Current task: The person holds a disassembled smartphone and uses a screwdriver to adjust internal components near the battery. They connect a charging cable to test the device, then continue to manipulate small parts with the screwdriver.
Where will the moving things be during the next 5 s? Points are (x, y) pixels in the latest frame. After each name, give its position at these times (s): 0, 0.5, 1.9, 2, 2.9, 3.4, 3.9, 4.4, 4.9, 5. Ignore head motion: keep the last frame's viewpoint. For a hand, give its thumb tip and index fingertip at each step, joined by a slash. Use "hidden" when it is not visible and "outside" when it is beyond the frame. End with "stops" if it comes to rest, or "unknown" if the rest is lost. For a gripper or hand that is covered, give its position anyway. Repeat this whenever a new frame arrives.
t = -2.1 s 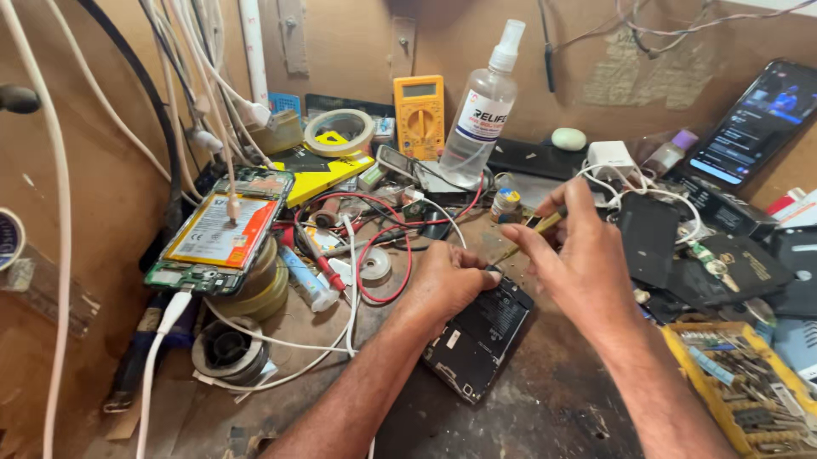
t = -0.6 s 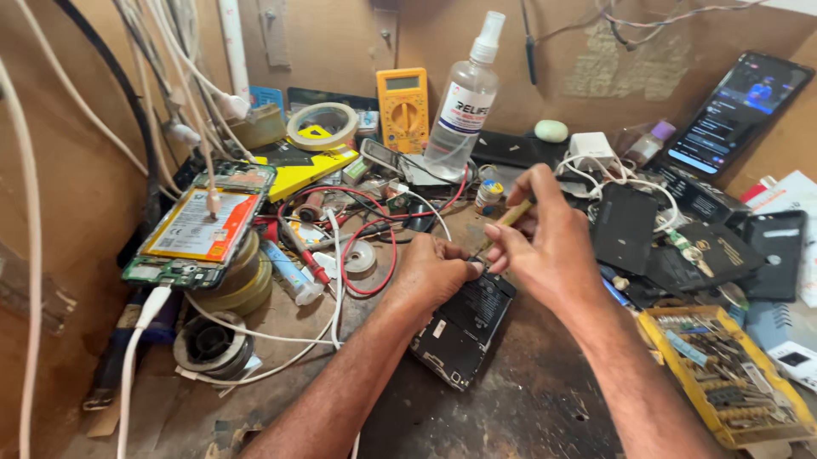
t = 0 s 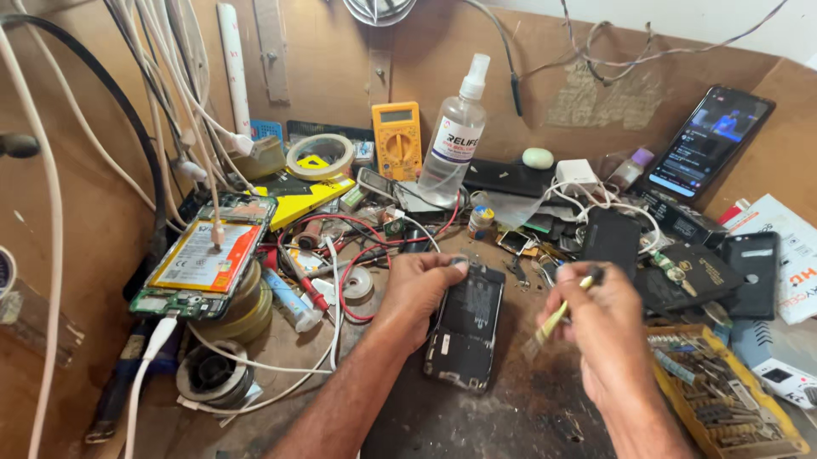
black smartphone with exposed black battery: (466, 325) (479, 325) (474, 348) (473, 352) (494, 349) stops
gold precision screwdriver with black cap: (558, 315) (547, 347) (533, 297) (532, 300) (533, 278) (514, 285) stops
left hand: (465, 267)/(468, 265) (471, 266)/(471, 261) (481, 293)/(481, 290) stops
right hand: (559, 271)/(561, 273) (501, 309)/(508, 325) (501, 292)/(520, 295) (501, 294)/(519, 298) (505, 267)/(502, 273) (483, 274)/(478, 280) stops

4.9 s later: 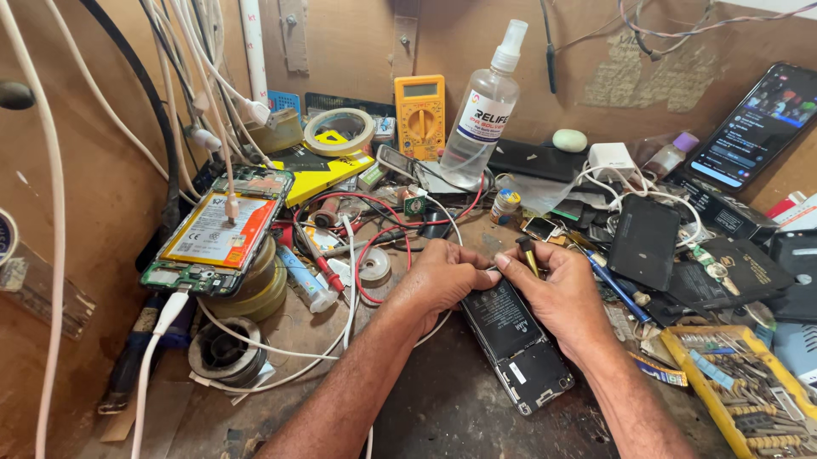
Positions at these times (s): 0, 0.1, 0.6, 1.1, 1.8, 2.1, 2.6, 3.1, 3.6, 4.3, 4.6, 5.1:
gold precision screwdriver with black cap: (536, 272) (536, 272) (535, 271) (533, 271) (554, 288) (573, 289) (555, 288) (564, 286) (560, 284) (539, 272) stops
right hand: (501, 262)/(500, 265) (502, 262)/(501, 265) (505, 260)/(500, 265) (506, 256)/(499, 264) (531, 281)/(543, 279) (539, 282)/(542, 280) (525, 288)/(533, 288) (529, 286)/(534, 284) (532, 275)/(540, 278) (507, 259)/(502, 264) stops

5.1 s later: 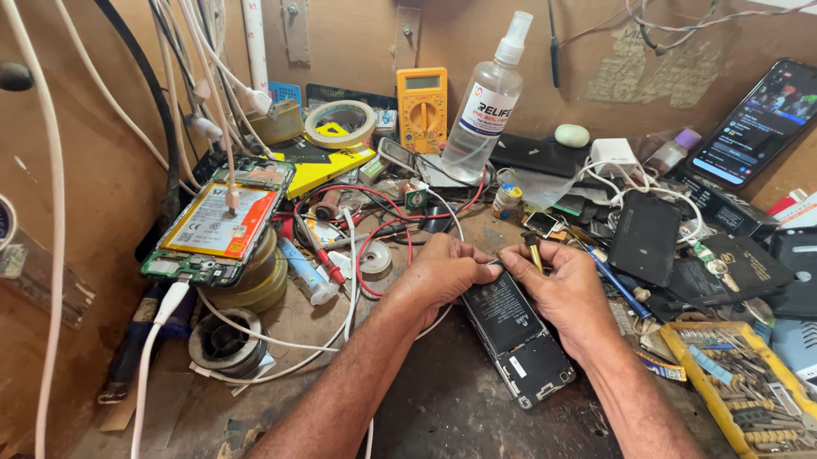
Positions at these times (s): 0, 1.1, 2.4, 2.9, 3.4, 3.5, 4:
gold precision screwdriver with black cap: (539, 266) (588, 247) (541, 234) (541, 235) (538, 233) (535, 230) (526, 220)
right hand: (508, 256)/(502, 255) (593, 210)/(562, 216) (526, 239)/(572, 187) (527, 239)/(570, 187) (522, 234)/(558, 196) (521, 230)/(553, 200) (507, 221)/(525, 196)

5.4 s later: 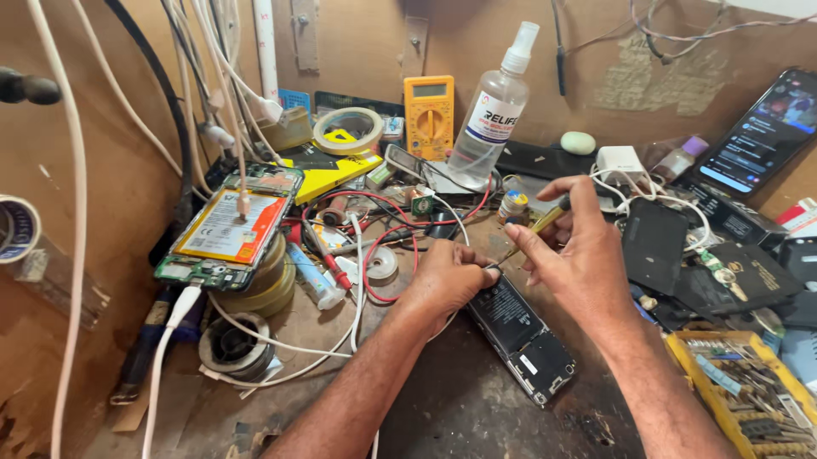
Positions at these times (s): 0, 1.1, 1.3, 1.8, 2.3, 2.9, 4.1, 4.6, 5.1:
black smartphone with exposed black battery: (517, 334) (517, 334) (516, 334) (517, 334) (517, 334) (518, 334) (511, 294) (469, 284) (470, 315)
gold precision screwdriver with black cap: (535, 229) (537, 229) (535, 231) (536, 227) (538, 231) (536, 232) (545, 258) (583, 249) (563, 269)
left hand: (496, 276)/(494, 273) (496, 274)/(495, 274) (496, 276)/(495, 274) (497, 275)/(496, 272) (496, 275)/(495, 273) (494, 275)/(494, 274) (483, 235)/(487, 232) (471, 245)/(477, 237) (483, 277)/(473, 254)
right hand: (516, 233)/(540, 200) (513, 235)/(545, 202) (514, 233)/(542, 193) (515, 234)/(544, 196) (515, 235)/(549, 202) (514, 233)/(546, 195) (525, 264)/(517, 271) (562, 249)/(557, 258) (542, 267)/(550, 259)

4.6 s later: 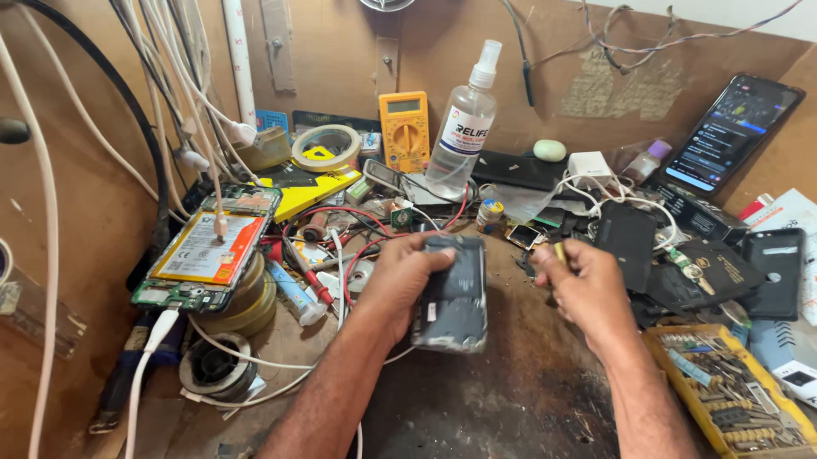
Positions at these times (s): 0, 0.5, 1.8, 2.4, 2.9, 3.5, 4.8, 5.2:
black smartphone with exposed black battery: (452, 295) (454, 325) (461, 322) (463, 329) stops
gold precision screwdriver with black cap: (560, 255) (542, 275) (529, 260) (507, 264) (507, 268) (510, 261) (559, 230) (533, 235)
left hand: (451, 256)/(457, 248) (465, 286)/(455, 264) (476, 287)/(482, 270) (482, 299)/(488, 288) (482, 298)/(488, 289) (484, 298)/(486, 293) (476, 283)/(479, 279) (474, 283)/(477, 278)
right hand: (540, 256)/(536, 265) (522, 274)/(530, 266) (507, 255)/(505, 260) (485, 268)/(493, 267) (484, 273)/(489, 271) (481, 267)/(489, 271) (567, 220)/(572, 213) (520, 238)/(568, 190)

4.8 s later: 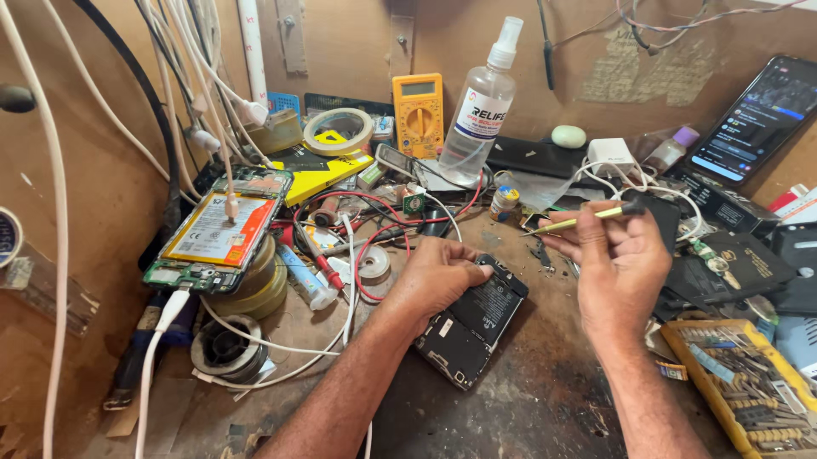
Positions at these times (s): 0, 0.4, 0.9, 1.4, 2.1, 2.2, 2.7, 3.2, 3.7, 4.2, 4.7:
gold precision screwdriver with black cap: (577, 221) (550, 225) (530, 232) (528, 233) (522, 226) stops
right hand: (586, 210)/(591, 203) (536, 228)/(589, 179) (520, 238)/(559, 190) (516, 239)/(555, 195) (500, 228)/(531, 206) (501, 229)/(532, 206) (501, 230)/(525, 207) (502, 231)/(519, 205) (501, 233)/(531, 210) (504, 231)/(526, 206) (503, 230)/(523, 205)

